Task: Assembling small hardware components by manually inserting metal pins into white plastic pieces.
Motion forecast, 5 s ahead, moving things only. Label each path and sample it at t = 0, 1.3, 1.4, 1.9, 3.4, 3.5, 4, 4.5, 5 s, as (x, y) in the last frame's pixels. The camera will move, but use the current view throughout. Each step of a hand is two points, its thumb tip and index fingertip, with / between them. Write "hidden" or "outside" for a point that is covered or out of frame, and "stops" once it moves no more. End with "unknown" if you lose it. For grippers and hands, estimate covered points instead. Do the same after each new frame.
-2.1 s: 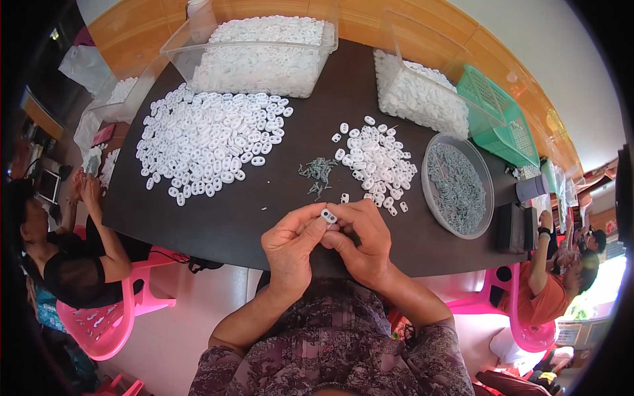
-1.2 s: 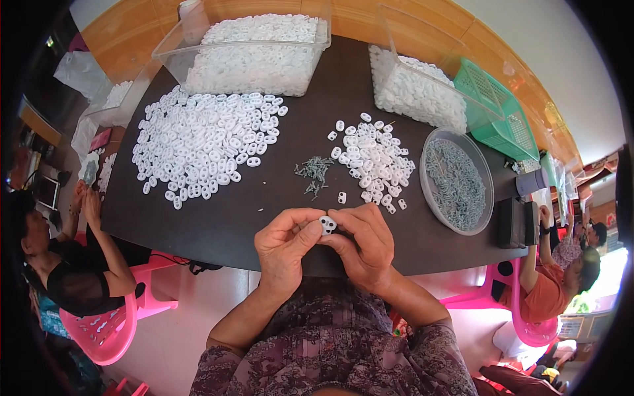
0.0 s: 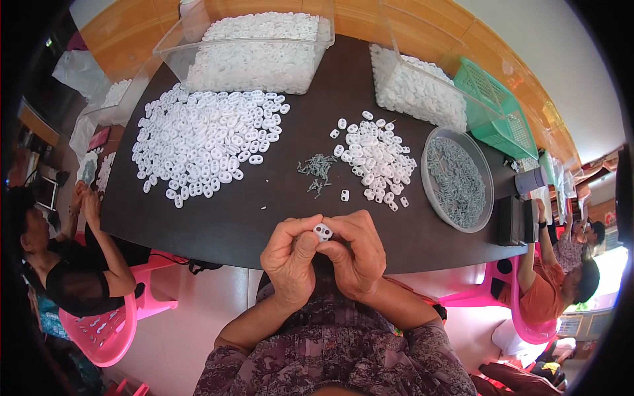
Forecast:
white two-hole plastic toggle assembly: (323, 232) (465, 104) (475, 71) hidden hidden hidden hidden hidden hidden
small white plastic insert: (345, 195) (345, 195) (345, 195) (345, 195) (331, 232) (336, 240) (320, 241) (318, 230) (318, 214)
left hand: (312, 235)/(317, 219) (285, 282)/(312, 183) outside/(403, 253) unknown
right hand: (315, 243)/(326, 220) (465, 112)/(468, 104) (476, 75)/(481, 68) (376, 191)/(367, 185) (343, 237)/(339, 234) (345, 240)/(340, 236) (343, 217)/(341, 213) (332, 182)/(334, 179) (343, 203)/(348, 200)

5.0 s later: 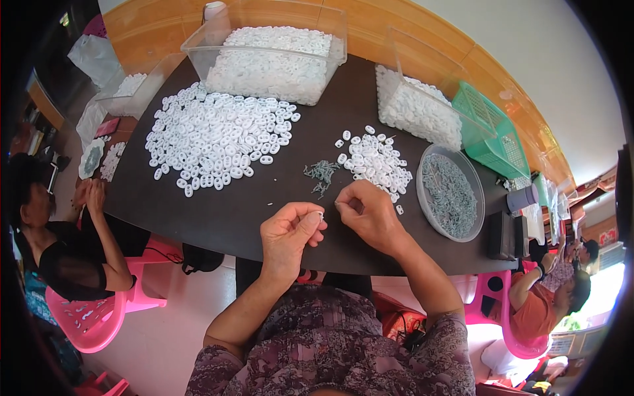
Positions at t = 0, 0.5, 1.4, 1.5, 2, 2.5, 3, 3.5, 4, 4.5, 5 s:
small white plastic insert: (320, 214) (329, 213) (334, 219) (330, 215) (327, 213) (326, 216) (331, 221) (330, 222) (336, 218) (322, 217) (319, 220)
white oval plastic shell: hidden hidden hidden hidden hidden hidden hidden hidden (359, 208) (335, 210) (331, 210)
small grey metal pin: (335, 203) (335, 216) (338, 220) (336, 215) (333, 213) (335, 216) (340, 222) (339, 223) (344, 218) (330, 216) (326, 217)
left hand: (317, 214)/(320, 211) (328, 214)/(331, 210) (334, 220)/(335, 217) (331, 216)/(333, 214) (327, 215)/(331, 211) (325, 215)/(329, 212) (329, 219)/(333, 217) (328, 220)/(332, 218) (334, 218)/(337, 211) (322, 220)/(323, 207) (322, 222)/(323, 210)
right hand: (343, 207)/(347, 204) (341, 219)/(342, 214) (340, 220)/(341, 214) (341, 218)/(341, 211) (337, 216)/(338, 217) (390, 214)/(393, 205) (401, 208)/(397, 199) (385, 207)/(386, 203) (367, 204)/(361, 207) (346, 209)/(338, 202) (341, 212)/(336, 203)

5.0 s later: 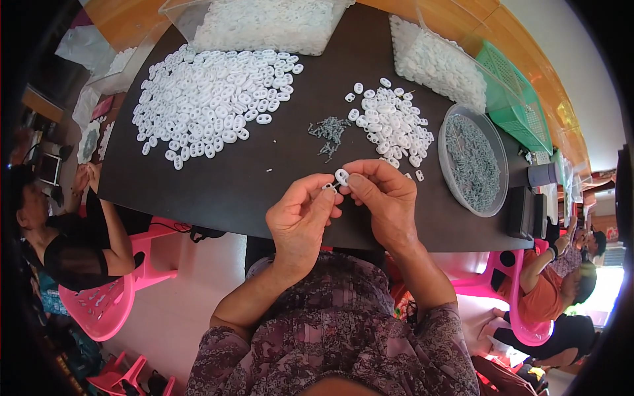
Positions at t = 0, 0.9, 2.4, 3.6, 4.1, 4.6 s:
small white plastic insert: (328, 187) (331, 189) (339, 191) (338, 205) (332, 208) (331, 210)
white oval plastic shell: (342, 176) (343, 181) (343, 186) (338, 197) (331, 199) (335, 205)
left hand: (330, 191)/(331, 176) (333, 193)/(332, 172) (332, 190)/(337, 170) (330, 205)/(332, 184) (320, 203)/(325, 185) (325, 212)/(330, 188)
right hand: (353, 179)/(347, 168) (353, 184)/(349, 174) (344, 200)/(351, 177) (335, 211)/(344, 186) (328, 217)/(336, 187) (326, 218)/(339, 193)

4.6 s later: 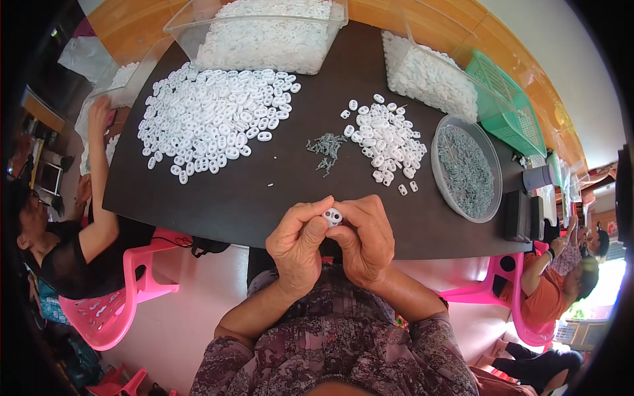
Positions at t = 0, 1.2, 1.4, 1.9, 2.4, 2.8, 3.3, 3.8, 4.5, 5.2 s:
white oval plastic shell: (333, 216) (338, 215) (341, 212) (476, 55) hidden hidden hidden hidden hidden hidden
small white plastic insert: hidden hidden hidden hidden hidden hidden (379, 175) (354, 164) stops
left hand: (323, 222)/(327, 200) (323, 218)/(331, 200) (323, 216)/(330, 194) (468, 391)/(497, 372) (461, 395)/(453, 382) (391, 272)/(388, 269) (351, 217)/(351, 221) (351, 217)/(352, 220) (354, 215)/(353, 211) (364, 203)/(366, 198)
right hand: (325, 228)/(336, 205) (332, 218)/(341, 205) (345, 214)/(352, 200) (478, 60)/(482, 57) (416, 141)/(414, 135) (381, 182)/(382, 175) (395, 182)/(389, 173) (395, 191)/(386, 183) (381, 199)/(380, 186) (383, 204)/(381, 192)

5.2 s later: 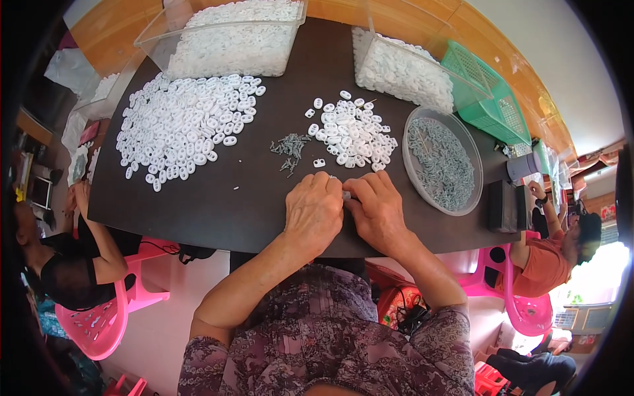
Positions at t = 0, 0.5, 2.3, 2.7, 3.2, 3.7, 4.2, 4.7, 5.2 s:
small white plastic insert: hidden (322, 196) (279, 203) (286, 206) (292, 210) (293, 213) (295, 216) (295, 207) (295, 204)
left hand: (333, 201)/(334, 196) (321, 199)/(321, 192) (276, 202)/(280, 198) (287, 208)/(290, 202) (293, 214)/(295, 209) (294, 216)/(295, 211) (297, 217)/(294, 211) (297, 211)/(298, 205) (292, 205)/(296, 198)
right hand: (353, 201)/(349, 189) (346, 198)/(347, 186) (311, 185)/(302, 182) (308, 210)/(308, 195) (306, 214)/(307, 199) (306, 216)/(308, 201) (305, 217)/(306, 207) (315, 199)/(314, 193) (348, 194)/(351, 183)

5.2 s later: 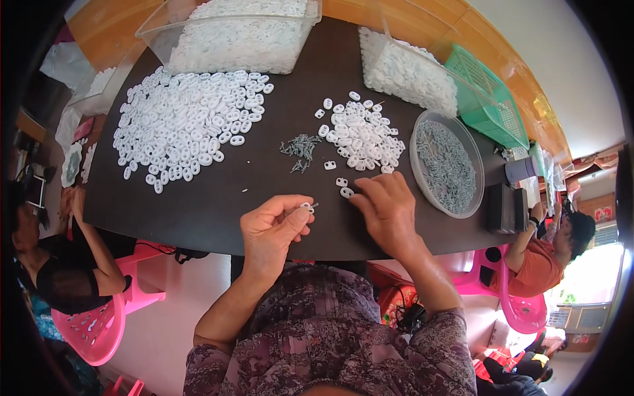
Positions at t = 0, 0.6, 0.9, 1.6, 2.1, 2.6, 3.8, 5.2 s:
small white plastic insert: (307, 207) (308, 208) (309, 207) (311, 206) (314, 211) (312, 211) (318, 213) (322, 214)
white oval plastic shell: (347, 192) (345, 198) (340, 204) (330, 204) (328, 200) (324, 201) (322, 207) (322, 207)
right hand: (358, 197)/(362, 186) (348, 201)/(354, 195) (341, 209)/(343, 200) (337, 203)/(329, 192) (337, 200)/(328, 189) (332, 202)/(326, 192) (331, 209)/(327, 201) (326, 222)/(326, 196)

